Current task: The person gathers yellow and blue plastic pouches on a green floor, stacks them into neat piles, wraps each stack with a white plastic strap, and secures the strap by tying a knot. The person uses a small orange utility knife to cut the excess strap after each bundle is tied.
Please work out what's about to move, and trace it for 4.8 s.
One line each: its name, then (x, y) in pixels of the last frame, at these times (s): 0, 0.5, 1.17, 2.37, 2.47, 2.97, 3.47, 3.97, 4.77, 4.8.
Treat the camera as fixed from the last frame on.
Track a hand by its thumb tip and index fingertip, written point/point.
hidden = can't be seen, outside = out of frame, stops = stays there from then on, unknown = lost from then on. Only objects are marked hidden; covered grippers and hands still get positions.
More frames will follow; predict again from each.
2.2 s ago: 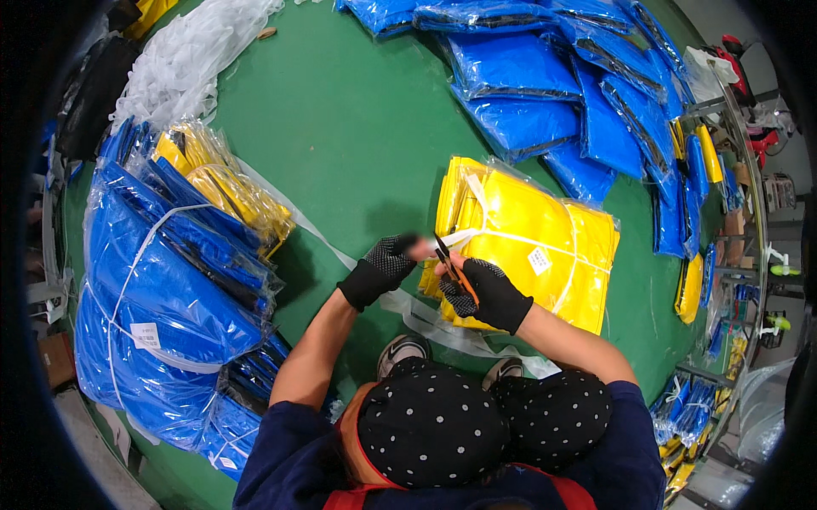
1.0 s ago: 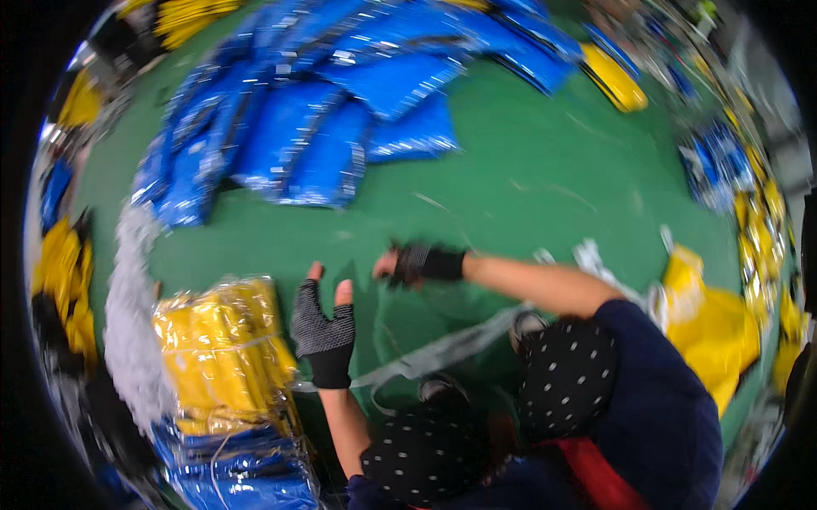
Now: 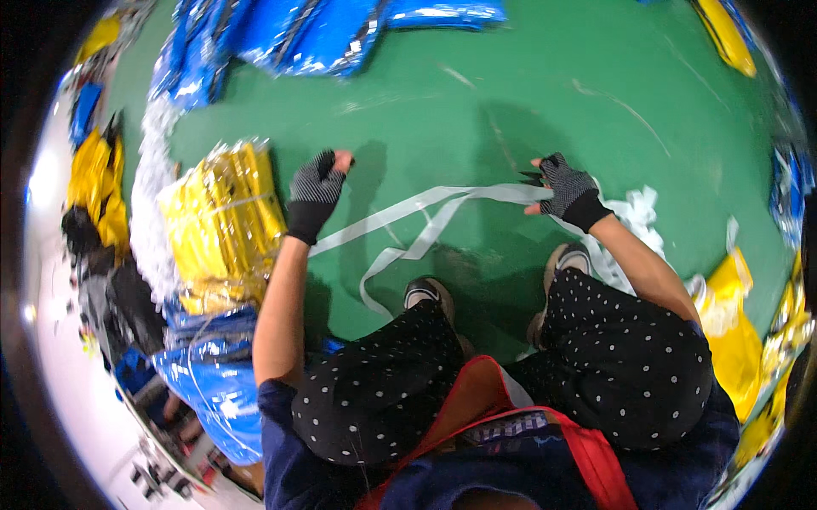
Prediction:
orange snips: (534, 177) (599, 152) hidden hidden hidden hidden hidden (695, 136) (650, 25) (648, 22)
long white plastic strap: (472, 194) (472, 219) (517, 71) (587, 93) (587, 86) (545, 18) (506, 69) (566, 69) (669, 69) (669, 69)
left hand: (349, 162)/(349, 159) (378, 260)/(372, 258) (111, 74)/(113, 72) (485, 47)/(481, 43) (469, 16)/(465, 14) outside (396, 10)/(378, 30) (397, 96)/(385, 96) outside outside
right hand: (532, 207)/(538, 164) (587, 168)/(589, 159) (774, 173)/(772, 174) (604, 184)/(601, 185) (608, 152)/(613, 145) (694, 201)/(694, 198) (645, 144)/(646, 140) (688, 128)/(695, 124) (652, 32)/(654, 16) (647, 26)/(651, 8)

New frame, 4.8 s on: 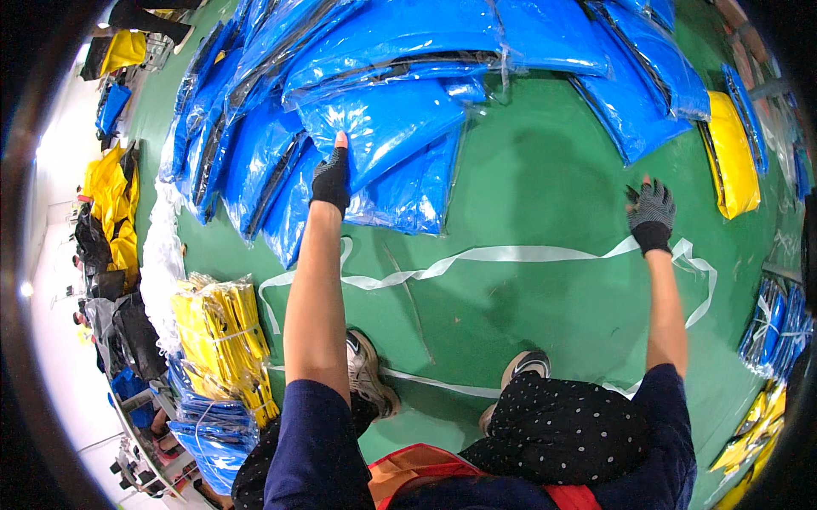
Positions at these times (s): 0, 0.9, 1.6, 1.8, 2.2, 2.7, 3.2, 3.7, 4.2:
orange snips: (633, 195) (645, 210) stops
blue plastic pouch: (383, 127) (516, 254) (525, 184) stops
blue plastic pouch: (408, 191) (408, 191) (463, 220) (519, 259) (546, 265) (552, 236) (533, 199) (557, 191) (552, 162)
blue plastic pouch: (645, 57) (645, 57) (645, 57) (645, 57) (645, 57) (645, 57) (645, 57) (645, 57) outside
left hand: (342, 144)/(341, 155) (503, 277)/(494, 245) (404, 286)/(415, 266) (495, 359)/(495, 350) (503, 282)/(487, 224) (497, 307)/(528, 242) (578, 235)/(578, 185) (570, 228)/(565, 189) (666, 85)/(631, 79)
right hand: (629, 203)/(642, 177) (521, 279)/(541, 237) (560, 261)/(554, 235) (559, 267)/(569, 245) (551, 282)/(582, 248) (523, 329)/(558, 275) (545, 305)/(548, 281) (646, 277)/(644, 270) (671, 53)/(673, 80)

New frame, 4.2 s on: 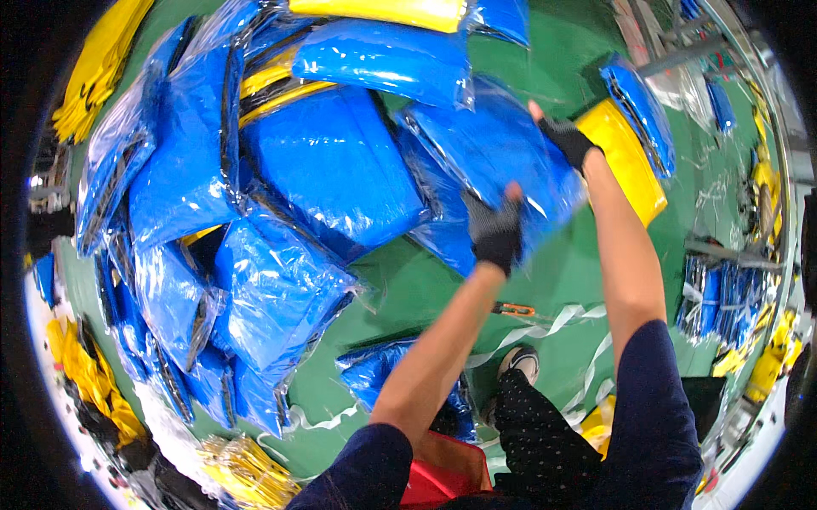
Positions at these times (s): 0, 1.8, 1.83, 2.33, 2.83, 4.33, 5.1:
blue plastic pouch: (498, 159) (411, 407) (410, 405) (417, 394) (406, 390) (406, 382) hidden
blue plastic pouch: (440, 217) (397, 362) (397, 360) (400, 362) (393, 362) hidden hidden
blue plastic pouch: (334, 168) (334, 168) (334, 168) (334, 168) (334, 168) (383, 237) (396, 459)
left hand: (506, 190)/(465, 182) (373, 425)/(371, 408) (375, 424)/(371, 407) (433, 387)/(404, 364) (423, 375)/(398, 357) (331, 243)/(339, 232) (346, 470)/(344, 459)
right hand: (516, 109)/(528, 122) (447, 410)/(453, 396) (447, 407)/(454, 394) (455, 411)/(461, 384) (436, 379)/(445, 348) (429, 201)/(436, 184) (469, 473)/(455, 429)

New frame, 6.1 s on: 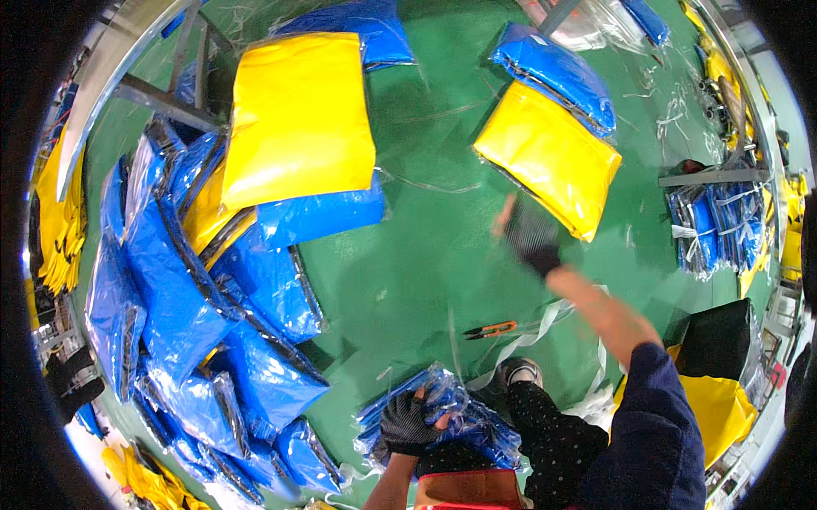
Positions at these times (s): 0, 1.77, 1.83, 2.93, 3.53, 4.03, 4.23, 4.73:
blue plastic pouch: (440, 421) (484, 416) (484, 416) hidden hidden hidden hidden hidden
blue plastic pouch: (319, 214) (501, 273) (506, 276) (443, 466) (416, 432) (420, 408) (413, 414) (418, 423)
blue plastic pouch: (555, 76) hidden hidden (409, 461) (381, 430) (386, 409) (368, 424) hidden
blue plastic pouch: (198, 408) (198, 408) (198, 408) (198, 408) (198, 408) (198, 408) (198, 408) (210, 434)
left hand: (448, 416)/(419, 390) (457, 267)/(457, 263) (452, 275)/(442, 260) outside/(410, 496) (389, 432)/(371, 420) (386, 414)/(374, 405) (384, 420)/(371, 409) (251, 455)/(221, 478)
right hand: (499, 244)/(505, 234) (564, 268)/(552, 246) (567, 267)/(557, 240) (491, 493)/(471, 461) (427, 419)/(453, 393) (427, 401)/(454, 375) (363, 384)/(380, 354) (231, 465)/(239, 458)

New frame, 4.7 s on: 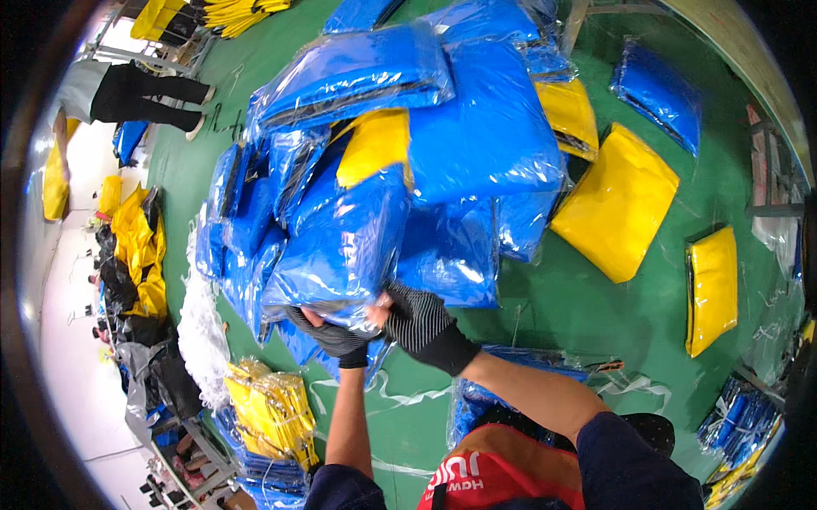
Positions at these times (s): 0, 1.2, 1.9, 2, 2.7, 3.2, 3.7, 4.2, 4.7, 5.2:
blue plastic pouch: (338, 249) (532, 267) (462, 417) (461, 457) (538, 462) (533, 414) (534, 406) (536, 392) (541, 382) (541, 375)
blue plastic pouch: (483, 121) (553, 206) (546, 363) (520, 411) (565, 418) (557, 387) (551, 381) (551, 376) (541, 367) (538, 360)
left hand: (365, 303)/(308, 299) (499, 255)/(468, 241) (377, 438)/(388, 419) (392, 468)/(392, 448) (549, 441)/(549, 395) (543, 416)/(531, 377) (542, 407)/(532, 373) (539, 415)/(530, 381) (547, 377)/(543, 349) (557, 362)/(548, 342)
right hand: (377, 301)/(390, 301) (590, 265)/(584, 262) (598, 505)/(613, 422) outside/(591, 455) (548, 470)/(588, 448) (535, 435)/(572, 419) (538, 426)/(575, 416) (529, 416)/(565, 413) (569, 375)/(577, 370) (579, 364)/(580, 360)

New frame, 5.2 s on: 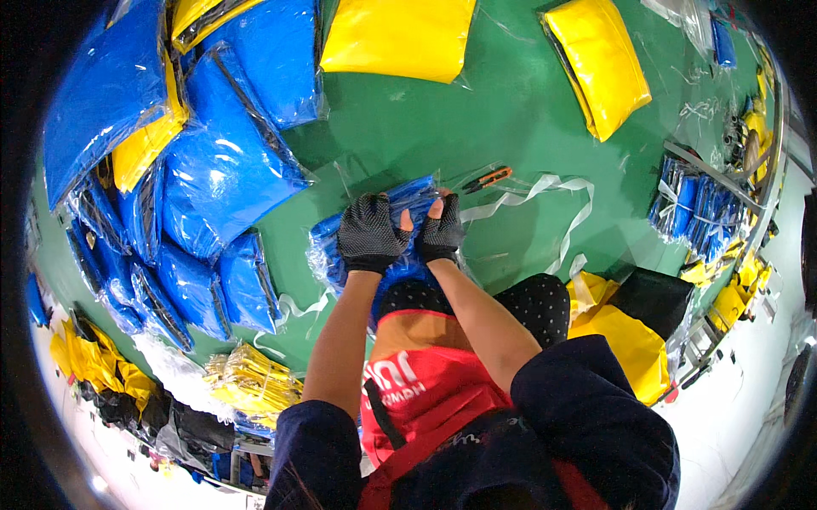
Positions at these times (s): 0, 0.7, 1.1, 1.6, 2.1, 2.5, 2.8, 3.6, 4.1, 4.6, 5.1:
long white plastic strap: (539, 186) (520, 187) (506, 264) (488, 339) (486, 359) (490, 360) (493, 358) (580, 340) (416, 319) (421, 310) (410, 297)
blue plastic pouch: (383, 240) (384, 269) stops
left hand: (403, 211)/(382, 194) (298, 290)/(298, 295) (256, 342)/(263, 338) (527, 448)/(529, 422) (496, 351)/(491, 339) (479, 316)/(459, 304) (487, 333)/(465, 321) (571, 453)/(582, 431) (419, 404)/(401, 396) (412, 372)/(387, 371) (408, 360)/(403, 354)
right hand: (436, 198)/(442, 190) (498, 190)/(505, 184) (564, 235)/(560, 227) (489, 376)/(450, 373) (463, 402)/(454, 382) (468, 407)/(463, 381) (473, 403)/(461, 371) (574, 368)/(565, 359) (409, 268)/(437, 210) (569, 337)/(543, 328) (368, 255)/(382, 253)

